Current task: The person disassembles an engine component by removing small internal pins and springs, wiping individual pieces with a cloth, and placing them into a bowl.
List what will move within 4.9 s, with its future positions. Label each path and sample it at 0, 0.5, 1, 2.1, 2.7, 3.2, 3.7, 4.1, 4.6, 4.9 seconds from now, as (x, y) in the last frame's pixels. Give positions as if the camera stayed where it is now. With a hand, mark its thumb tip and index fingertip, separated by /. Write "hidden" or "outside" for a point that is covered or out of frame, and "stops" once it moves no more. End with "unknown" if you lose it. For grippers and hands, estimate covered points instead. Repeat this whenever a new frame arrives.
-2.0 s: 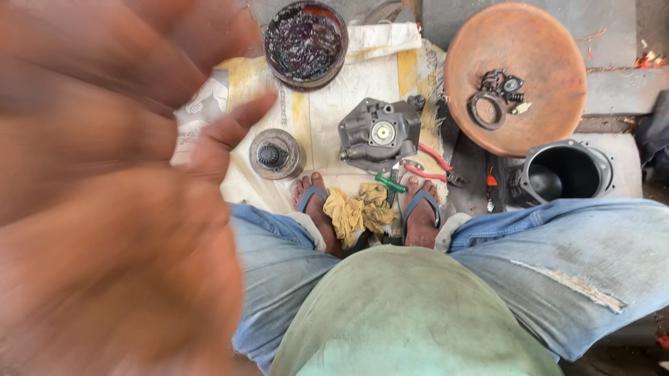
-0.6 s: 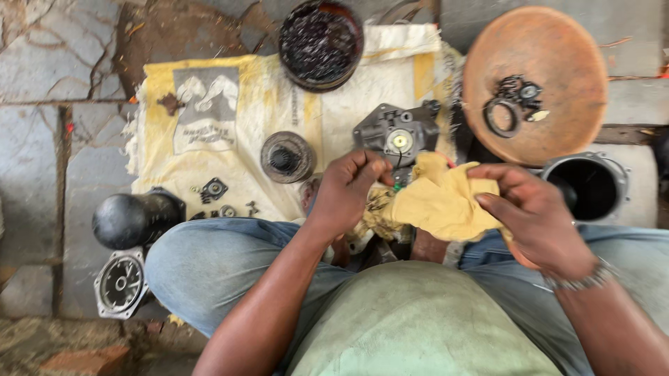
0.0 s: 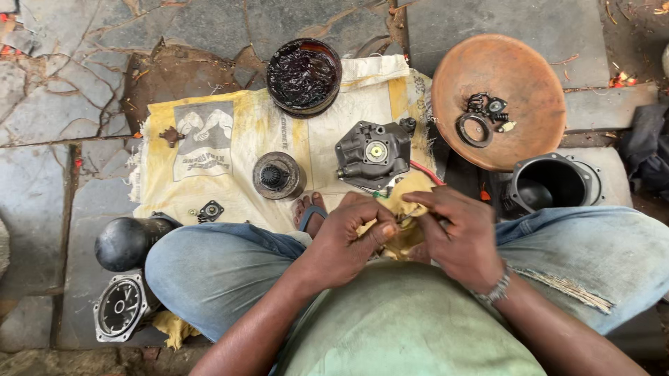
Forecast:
thin black rubber O-ring: (402, 220) hidden hidden (376, 172) (268, 86) (252, 84) (311, 82) (378, 111) (392, 128) (397, 123)
yellow wiping cloth: (406, 209) (400, 207) (402, 206) (375, 239) stops
left hand: (402, 231)/(399, 228) (399, 240)/(395, 230) (405, 243)/(403, 237) (349, 164)/(358, 163) (258, 96)/(262, 90) (245, 101)/(249, 97) (300, 100)/(306, 96) (363, 121)/(369, 119) (387, 136)/(390, 132) (384, 133)/(385, 127)
right hand: (421, 214)/(406, 198) (422, 217)/(406, 195) (407, 222)/(393, 205) (391, 242)/(384, 217) (340, 96)/(330, 88) (322, 95)/(313, 84) (386, 81)/(375, 75) (455, 122)/(443, 111) (401, 129)/(399, 111) (406, 125)/(409, 112)

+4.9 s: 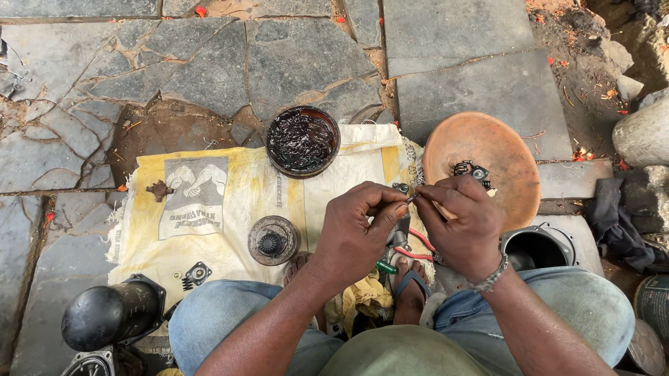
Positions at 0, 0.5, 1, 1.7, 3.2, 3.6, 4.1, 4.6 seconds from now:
thin black rubber O-ring: (411, 198) (409, 202) (402, 198) (402, 217) (394, 194) (401, 197) (391, 199) (403, 199)
left hand: (401, 208)/(401, 201) (397, 210)/(399, 203) (389, 206)/(392, 200) (387, 218)/(400, 206) (391, 211)/(389, 204) (393, 207)/(387, 201) (390, 205)/(387, 199) (400, 214)/(396, 201)
right hand: (417, 199)/(421, 189) (418, 201)/(420, 190) (414, 205)/(416, 197) (403, 235)/(408, 229) (408, 206)/(403, 194) (413, 205)/(413, 197) (390, 211)/(387, 211) (410, 206)/(411, 195)

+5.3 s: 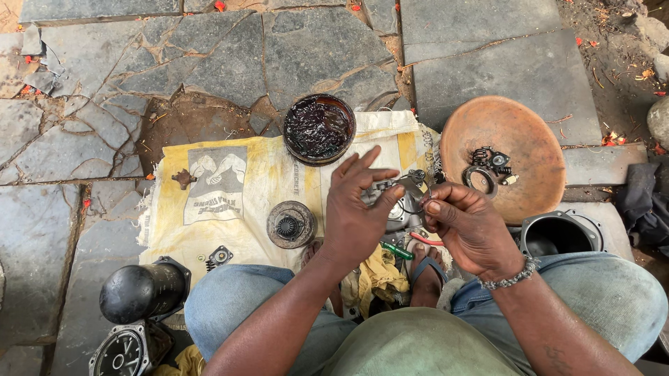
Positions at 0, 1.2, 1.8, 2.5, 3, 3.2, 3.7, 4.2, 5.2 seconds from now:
thin black rubber O-ring: (412, 195) (419, 207) (394, 199) stops
left hand: (400, 191)/(397, 178) (405, 204)/(399, 202) (383, 198)/(379, 200) (384, 199)/(381, 195) (375, 200)/(383, 203) (375, 200)/(381, 204) (380, 205)/(382, 200) (376, 206)/(377, 202) (376, 214)/(373, 217)
right hand: (435, 207)/(432, 202) (430, 217)/(432, 215) (407, 204)/(408, 208) (405, 207)/(409, 211) (407, 207)/(411, 205) (407, 209)/(410, 200) (416, 207)/(407, 188) (416, 219)/(404, 193) (416, 226)/(403, 203)

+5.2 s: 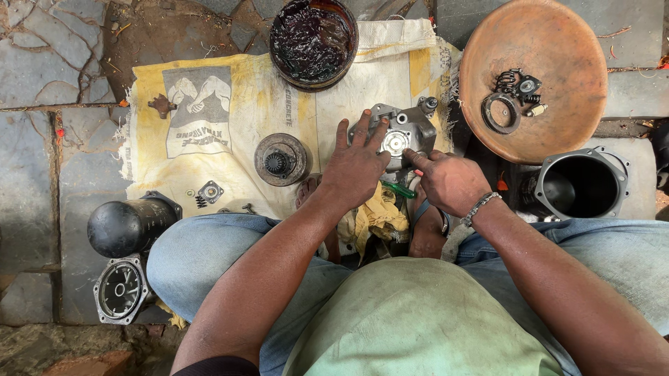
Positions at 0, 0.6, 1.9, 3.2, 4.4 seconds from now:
left hand: (375, 166)/(373, 168) (377, 167)/(374, 170) (369, 163)/(379, 157) (365, 159)/(378, 144) (366, 158)/(372, 142)
right hand: (421, 180)/(408, 152) (417, 186)/(403, 156) (423, 178)/(411, 150) (417, 170)/(403, 134) (405, 172)/(396, 135)

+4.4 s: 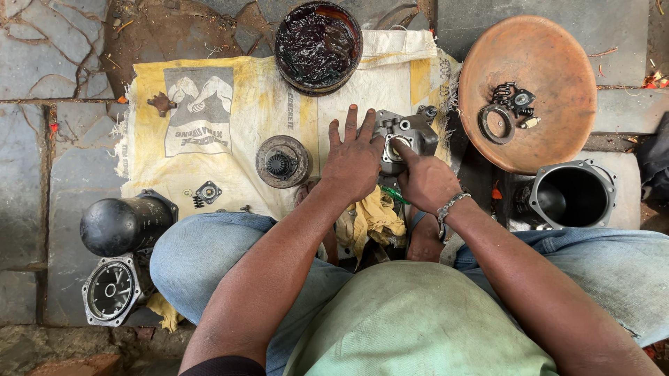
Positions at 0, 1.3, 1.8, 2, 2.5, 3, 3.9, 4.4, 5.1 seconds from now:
right hand: (405, 175)/(397, 138) (421, 189)/(415, 159) (416, 182)/(411, 147) (418, 196)/(411, 153) (424, 187)/(414, 148) (406, 192)/(391, 155) (410, 187)/(398, 156) (409, 187)/(392, 156) (420, 172)/(407, 139)

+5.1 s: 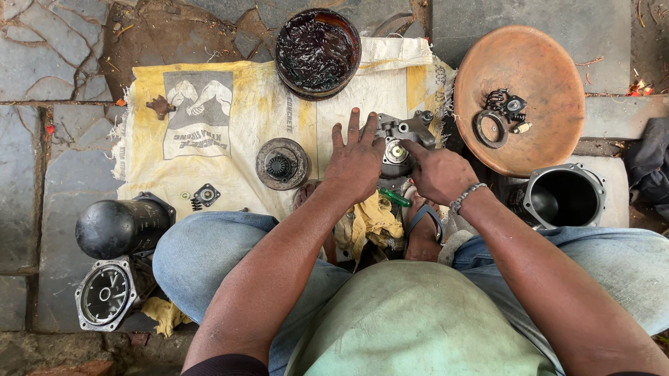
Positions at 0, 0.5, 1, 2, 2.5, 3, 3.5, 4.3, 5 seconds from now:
yellow wiping cloth: (374, 223) (374, 223) (374, 223) (374, 223) (374, 223) (379, 207) (388, 221) (406, 230) (480, 271)
small black ribbed valve cover: (279, 167) (279, 167) (279, 167) (279, 167) (279, 167) (279, 167) (279, 167) (284, 159) (356, 214)
left hand: (365, 162)/(375, 142) (365, 165)/(375, 141) (366, 163)/(374, 141) (362, 166)/(373, 143) (358, 161)/(374, 137) (365, 168)/(361, 150) (371, 208)/(372, 203) (291, 167)/(279, 148) (333, 180)/(351, 187)
right hand: (417, 173)/(404, 141) (404, 189)/(392, 158) (405, 190)/(391, 155) (413, 188)/(408, 155) (383, 225)/(373, 206) (388, 227)/(391, 218) (388, 202)/(380, 199) (378, 214)/(368, 216) (427, 216)/(426, 196)

